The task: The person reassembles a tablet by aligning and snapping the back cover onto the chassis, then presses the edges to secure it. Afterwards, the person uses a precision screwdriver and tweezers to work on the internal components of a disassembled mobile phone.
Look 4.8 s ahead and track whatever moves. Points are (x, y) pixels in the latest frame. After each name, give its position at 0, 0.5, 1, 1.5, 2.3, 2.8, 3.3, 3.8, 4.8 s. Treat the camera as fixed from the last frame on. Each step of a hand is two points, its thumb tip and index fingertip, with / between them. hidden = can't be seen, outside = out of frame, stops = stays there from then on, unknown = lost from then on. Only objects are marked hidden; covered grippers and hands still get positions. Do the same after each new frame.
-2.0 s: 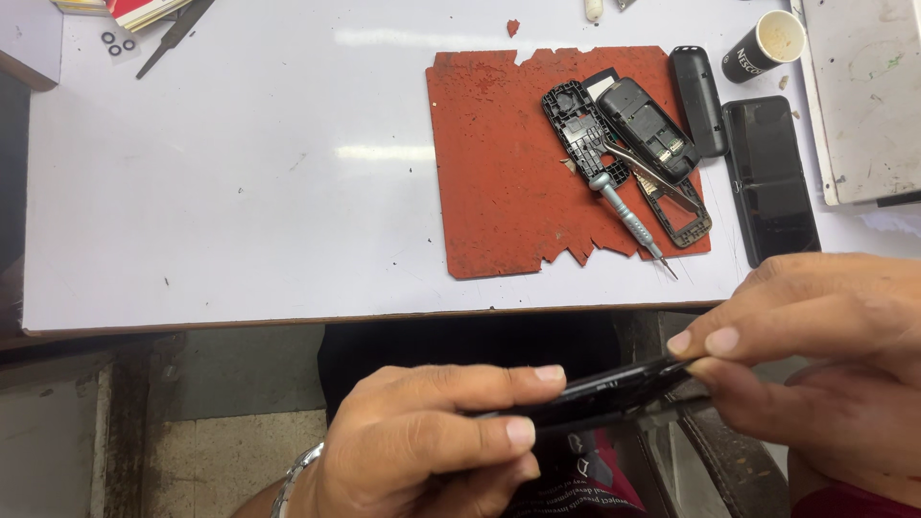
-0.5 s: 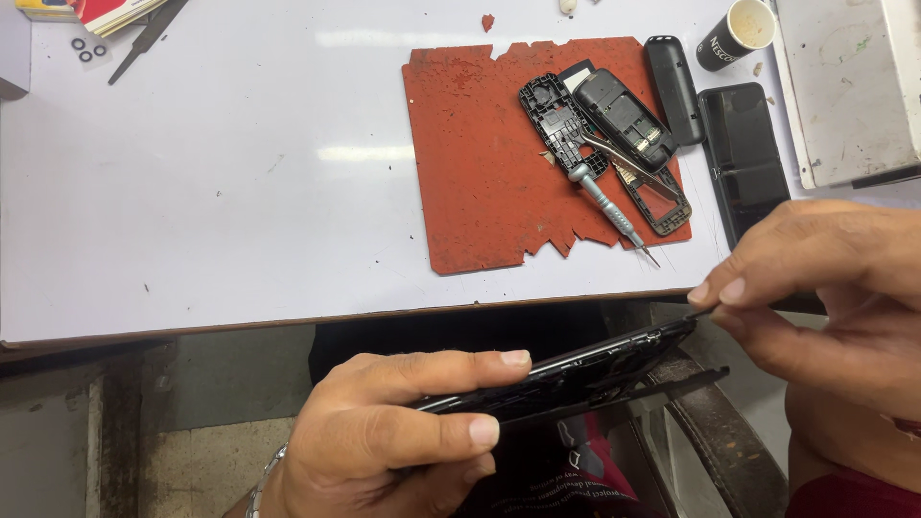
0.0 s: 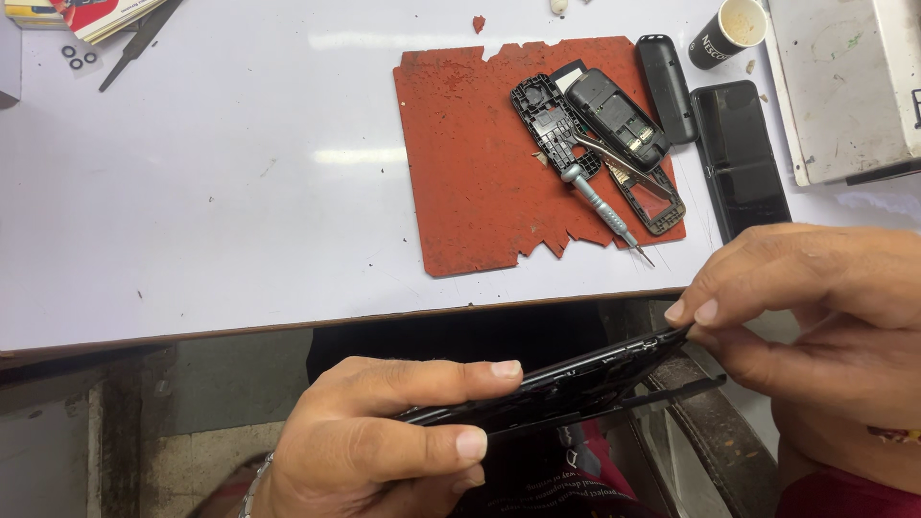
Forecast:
black tablet with back cover: (540, 399) (529, 386) (527, 385) (521, 387) (525, 393) (606, 463) (537, 405) (532, 395) (398, 237)
small thin black side button: (686, 327) (670, 308) (681, 323) (659, 329) (624, 339) hidden hidden hidden hidden
left hand: (475, 456)/(484, 430) (475, 431)/(471, 400) (474, 432)/(467, 376) (468, 415)/(460, 351) (468, 444)/(445, 402) (509, 506)/(535, 463) (483, 466)/(470, 384) (460, 454)/(461, 365) (197, 225)/(216, 197)
right hand: (712, 340)/(704, 308) (704, 315)/(701, 287) (710, 331)/(719, 300) (701, 317)/(708, 288) (699, 276)/(718, 261) (744, 425)/(779, 422) (677, 400)/(740, 381) (697, 416)/(759, 401) (649, 340)/(660, 345)

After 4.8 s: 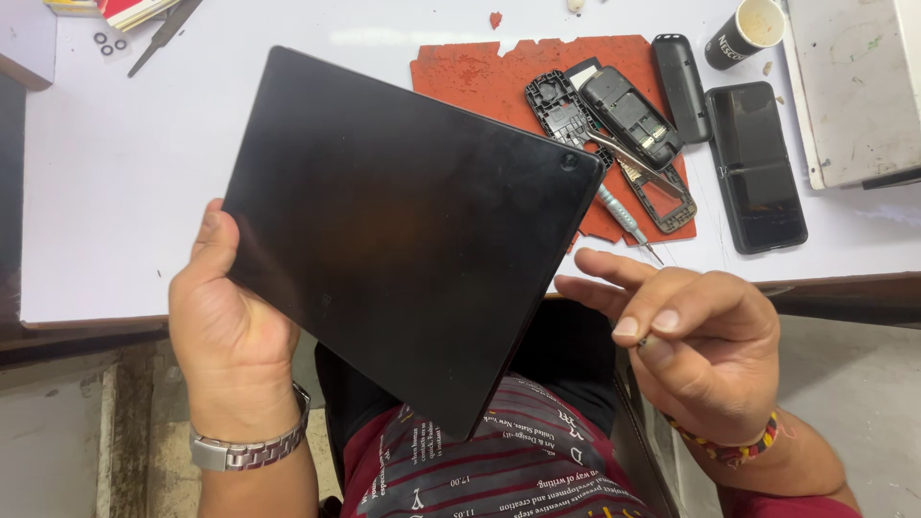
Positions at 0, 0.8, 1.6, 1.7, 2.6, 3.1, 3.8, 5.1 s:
black tablet with back cover: (409, 230) (495, 249) (524, 350) (530, 353) (519, 370) (516, 357) stops
small thin black side button: hidden (631, 178) (544, 369) (571, 364) (529, 358) (519, 348) (521, 347) hidden
left hand: (214, 211)/(233, 184) (383, 364)/(375, 310) (514, 373)/(526, 319) (510, 372)/(518, 310) (498, 388)/(511, 349) (515, 381)/(498, 355) (521, 392)/(506, 369) (516, 392)/(503, 366)
right hand: (654, 337)/(665, 342) (642, 187)/(653, 178) (585, 360)/(574, 356) (601, 359)/(600, 340) (557, 368)/(548, 349) (549, 360)/(539, 341) (544, 353)/(545, 339) (538, 362)/(540, 351)

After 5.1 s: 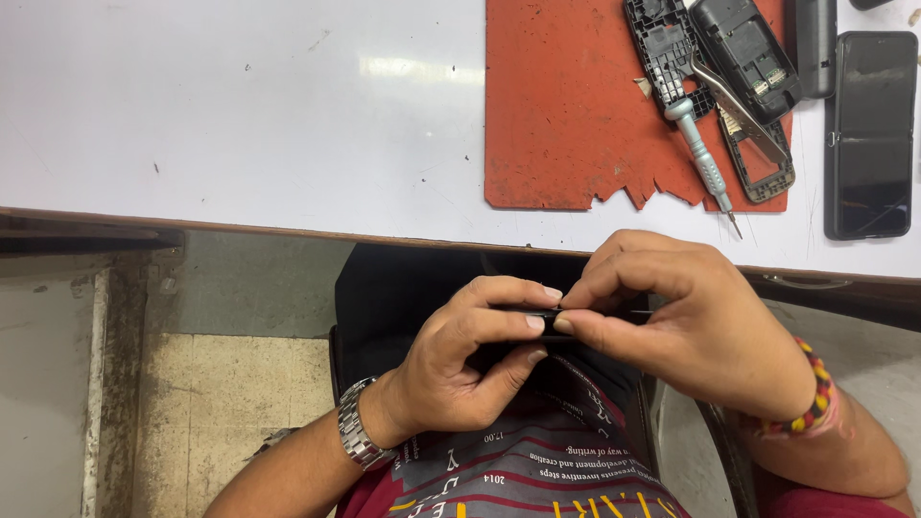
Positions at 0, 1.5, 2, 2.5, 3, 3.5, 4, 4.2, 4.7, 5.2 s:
black tablet with back cover: (548, 322) (563, 317) (564, 318) (572, 315) (571, 317) (573, 323) (566, 325) stops
left hand: (539, 355)/(536, 327) (500, 331)/(503, 309) (501, 333)/(505, 311) (512, 333)/(514, 309) (513, 335)/(516, 313) (521, 340)/(524, 315) (528, 344)/(532, 322) (528, 344)/(532, 322) (530, 344)/(535, 321) (535, 349)/(538, 326)

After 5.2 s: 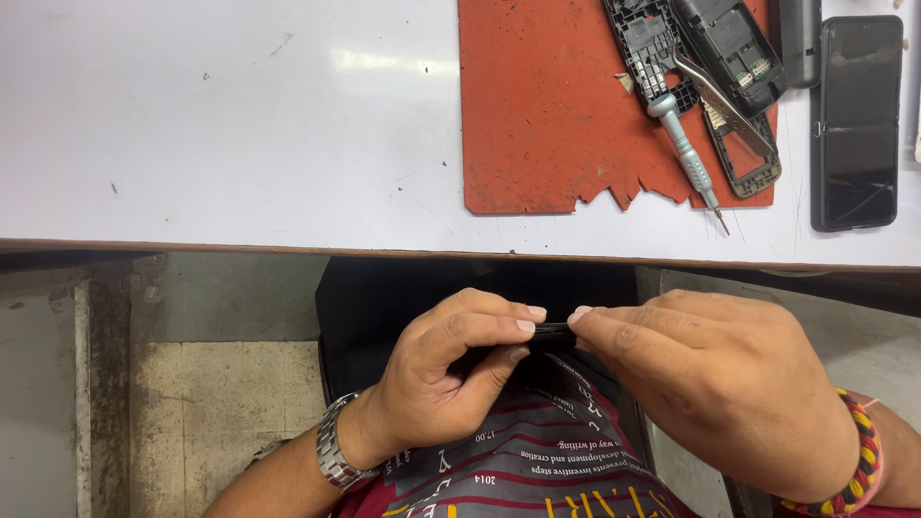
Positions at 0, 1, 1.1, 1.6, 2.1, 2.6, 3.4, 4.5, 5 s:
black tablet with back cover: (554, 332) (554, 334) (552, 334) (544, 331) (525, 330) (519, 323) (531, 326) stops
left hand: (525, 352)/(527, 330) (512, 351)/(523, 325) (515, 352)/(524, 319) (519, 346)/(526, 314) (523, 344)/(530, 308) (521, 340)/(531, 299) (519, 336)/(526, 309) (514, 332)/(519, 296) (518, 334)/(521, 300)
right hand: (604, 359)/(583, 317) (581, 356)/(582, 316) (581, 355)/(581, 316) (568, 350)/(564, 314) (556, 340)/(542, 322) (553, 328)/(536, 311) (550, 337)/(551, 305) (541, 327)/(553, 308) (542, 331)/(548, 308)

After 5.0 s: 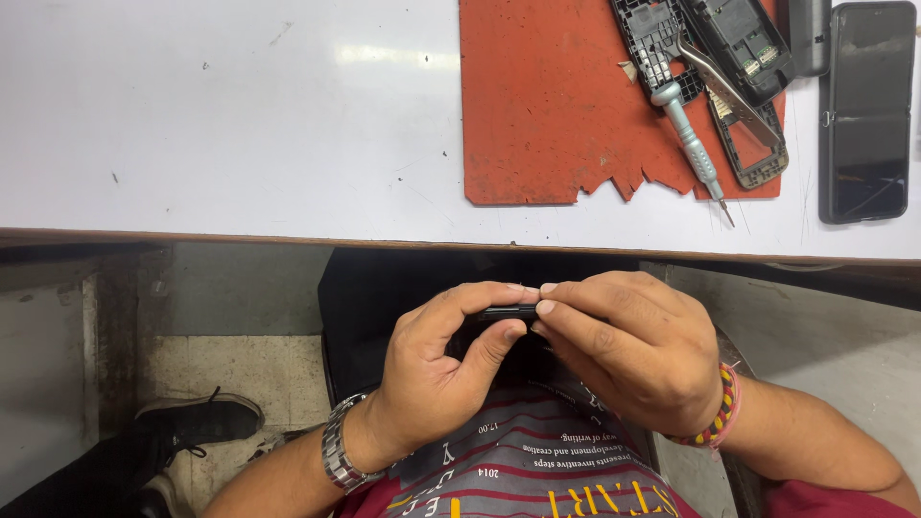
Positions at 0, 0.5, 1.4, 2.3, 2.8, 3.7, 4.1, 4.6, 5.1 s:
black tablet with back cover: (528, 314) (532, 315) (535, 329) (544, 332) (535, 319) (524, 355) (550, 332) (530, 351) (528, 358)
left hand: (520, 327)/(522, 292) (521, 325)/(520, 296) (522, 337)/(526, 313) (517, 349)/(523, 315) (471, 330)/(478, 304) (488, 376)/(485, 344) (480, 347)/(484, 321) (471, 368)/(476, 354) (465, 359)/(475, 333)
right hand: (543, 324)/(550, 301) (547, 323)/(563, 292) (552, 342)/(558, 310) (580, 349)/(580, 310) (625, 331)/(624, 297) (565, 378)/(565, 333) (616, 339)/(603, 304) (601, 356)/(591, 325) (623, 358)/(601, 326)

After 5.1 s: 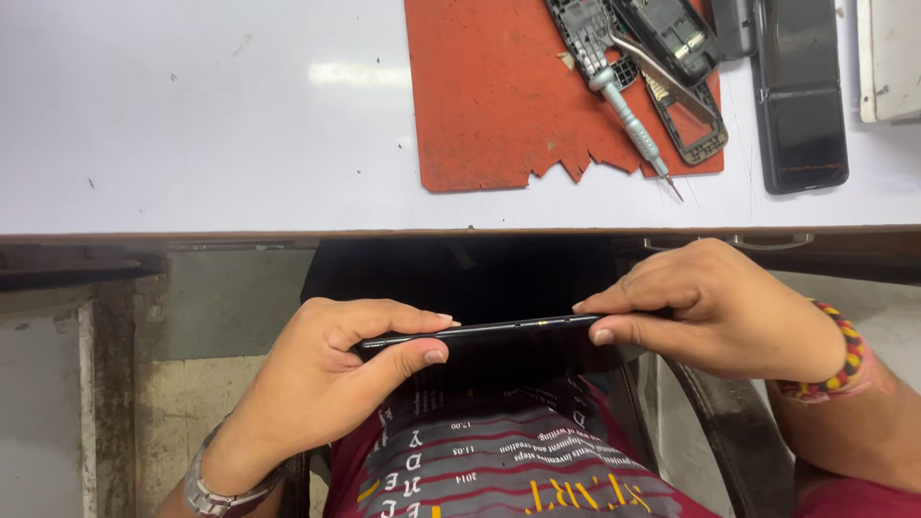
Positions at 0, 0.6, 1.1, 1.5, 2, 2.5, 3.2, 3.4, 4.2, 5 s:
black tablet with back cover: (504, 345) (501, 338) (513, 339) (514, 342) (512, 341) (521, 350) (517, 340) (502, 330) (511, 343) (520, 327)
left hand: (440, 349)/(451, 324) (406, 355)/(414, 322) (453, 355)/(474, 334) (485, 363)/(497, 322) (466, 354)/(478, 326) (493, 364)/(495, 335) (506, 351)/(506, 327) (489, 342)/(488, 318) (483, 357)/(486, 331) (406, 396)/(391, 343)
right hand: (595, 340)/(574, 312) (628, 318)/(616, 291) (551, 360)/(550, 316) (547, 360)/(542, 328) (559, 364)/(554, 327) (562, 368)/(558, 334) (563, 360)/(560, 326) (566, 350)/(556, 316) (555, 352)/(545, 327) (653, 353)/(641, 288)

